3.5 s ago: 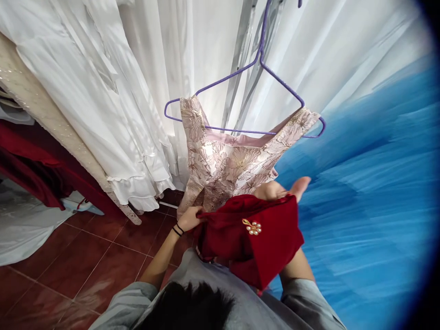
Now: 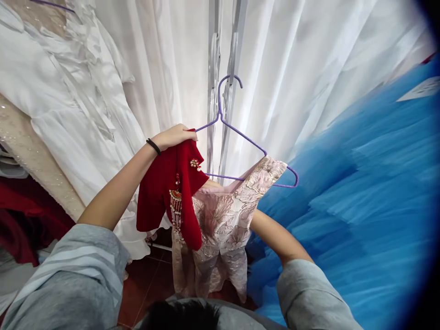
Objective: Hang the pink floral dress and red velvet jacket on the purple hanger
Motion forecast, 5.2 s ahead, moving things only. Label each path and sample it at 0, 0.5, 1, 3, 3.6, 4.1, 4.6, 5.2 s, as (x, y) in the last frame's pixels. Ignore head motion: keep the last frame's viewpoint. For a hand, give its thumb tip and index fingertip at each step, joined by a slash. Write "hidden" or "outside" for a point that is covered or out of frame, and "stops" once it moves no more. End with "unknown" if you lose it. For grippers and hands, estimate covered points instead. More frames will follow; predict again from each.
red velvet jacket: (170, 188) (181, 184) (181, 191) (212, 167) (235, 157) (232, 176) (222, 177) (221, 182)
pink floral dress: (220, 229) (220, 229) (220, 229) (220, 229) (231, 231) (223, 250) (210, 259) (210, 259)
purple hanger: (222, 138) (221, 134) (224, 138) (225, 134) (223, 132) (223, 120) stops
left hand: (197, 141)/(191, 145) (201, 142)/(195, 146) (200, 142)/(196, 147) (207, 143)/(199, 146) (260, 172)/(251, 171) (247, 149)/(248, 159) (237, 134)/(233, 144) (238, 144)/(224, 155)

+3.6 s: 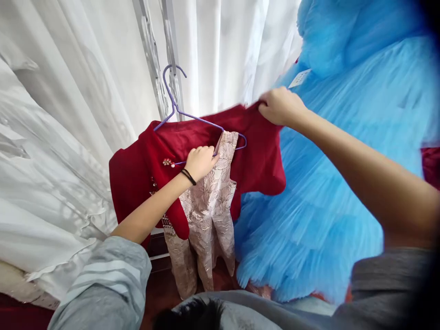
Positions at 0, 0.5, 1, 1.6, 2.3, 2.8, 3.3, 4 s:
red velvet jacket: (196, 147) (197, 164) (189, 167) (188, 172) (187, 174) (185, 175) (188, 171) (184, 172)
pink floral dress: (208, 211) (205, 228) (196, 239) stops
purple hanger: (179, 124) (176, 112) stops
left hand: (219, 155)/(212, 155) (204, 137)/(207, 146) (192, 123)/(191, 133) (195, 133)/(185, 145) (182, 148)/(179, 150) (189, 148)/(181, 152) (187, 164)/(188, 149) (173, 164)/(168, 171)
right hand: (259, 95)/(270, 107) (193, 217)/(194, 205) (251, 141)/(249, 142) (236, 199)/(230, 206) (196, 193)/(194, 190) (185, 179)/(196, 190) (165, 204)/(165, 191) (207, 219)/(213, 227)

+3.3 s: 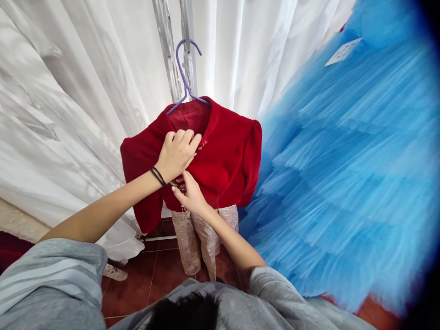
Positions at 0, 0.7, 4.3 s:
left hand: (199, 153)/(200, 137) (184, 152)/(180, 158) (125, 139)/(116, 123)
right hand: (175, 191)/(176, 178) (215, 209)/(222, 217) (227, 178)/(224, 180)

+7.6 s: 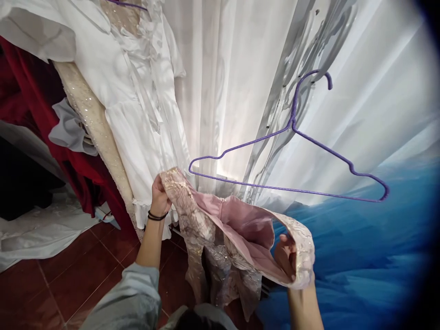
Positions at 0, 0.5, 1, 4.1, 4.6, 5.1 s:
red velvet jacket: hidden hidden hidden (200, 276) (196, 272) (221, 256)
pink floral dress: (230, 247) (240, 261) (270, 262) (242, 246) stops
left hand: (179, 188)/(169, 177) (214, 172)/(204, 159) (216, 158)/(201, 150) (187, 256)/(190, 251) (183, 257)/(184, 240) (168, 255)/(168, 246)

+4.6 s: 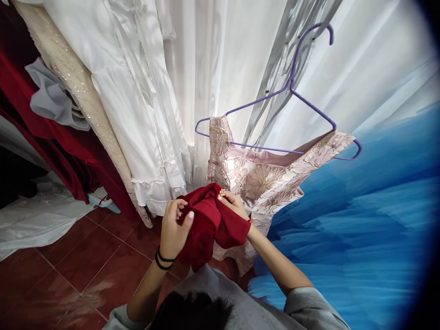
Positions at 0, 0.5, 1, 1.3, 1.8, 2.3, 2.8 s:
red velvet jacket: (206, 223) (228, 207) (183, 225) (150, 208) (156, 158) (187, 126) (231, 159)
left hand: (194, 213)/(192, 202) (182, 212)/(179, 207) (152, 183)/(139, 186) (113, 168)/(105, 173) (120, 121)/(124, 118) (183, 76)/(187, 77) (216, 132)/(217, 125)
right hand: (217, 197)/(214, 199) (258, 176)/(254, 178) (216, 206)/(217, 176) (177, 169)/(175, 174) (162, 120)/(166, 112) (209, 74)/(211, 70) (235, 98)/(243, 100)

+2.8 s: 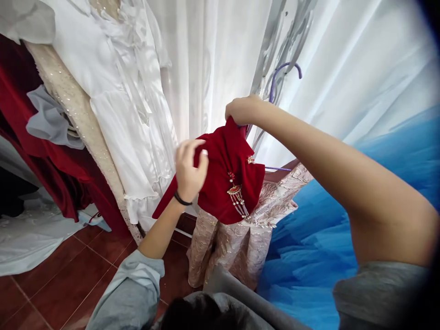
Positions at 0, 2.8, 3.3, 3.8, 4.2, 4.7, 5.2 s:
red velvet jacket: (223, 174) (217, 173) (268, 154) (256, 164) (247, 177) (251, 177) (253, 183)
purple hanger: (270, 119) (268, 128) (268, 126) (272, 121) (273, 114) stops
left hand: (205, 151)/(206, 144) (240, 124)/(222, 132) (237, 134)/(232, 132) (236, 137)/(232, 131) (236, 138)/(233, 126) (263, 147)/(252, 145) (260, 150)/(251, 149)

